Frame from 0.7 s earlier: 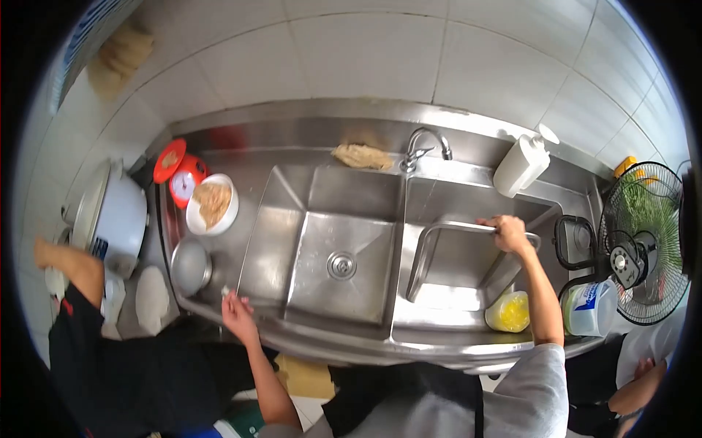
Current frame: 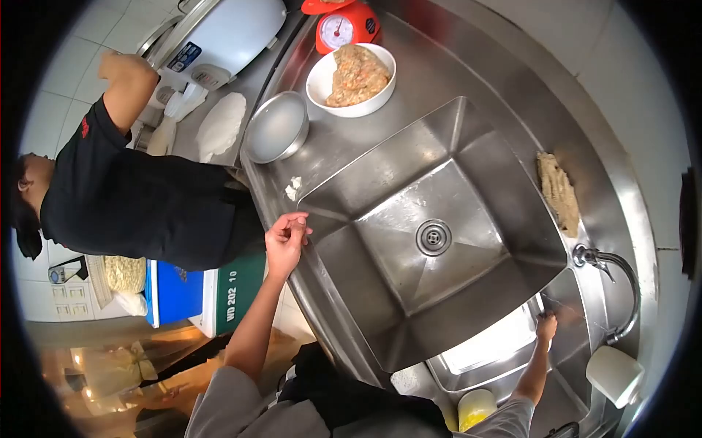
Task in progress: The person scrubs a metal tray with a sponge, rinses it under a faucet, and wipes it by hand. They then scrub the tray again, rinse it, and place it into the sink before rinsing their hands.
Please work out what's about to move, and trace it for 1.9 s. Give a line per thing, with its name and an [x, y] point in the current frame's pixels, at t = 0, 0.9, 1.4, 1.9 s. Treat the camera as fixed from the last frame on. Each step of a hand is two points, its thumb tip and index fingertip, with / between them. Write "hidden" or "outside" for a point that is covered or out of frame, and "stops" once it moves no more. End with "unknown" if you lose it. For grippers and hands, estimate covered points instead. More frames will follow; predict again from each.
left hand: [301, 215]/[306, 214] [336, 257]/[342, 250] [407, 393]/[425, 374] [406, 305]/[426, 281]
right hand: [538, 317]/[546, 311] [530, 265]/[531, 246] [180, 292]/[169, 281] [481, 374]/[490, 362]

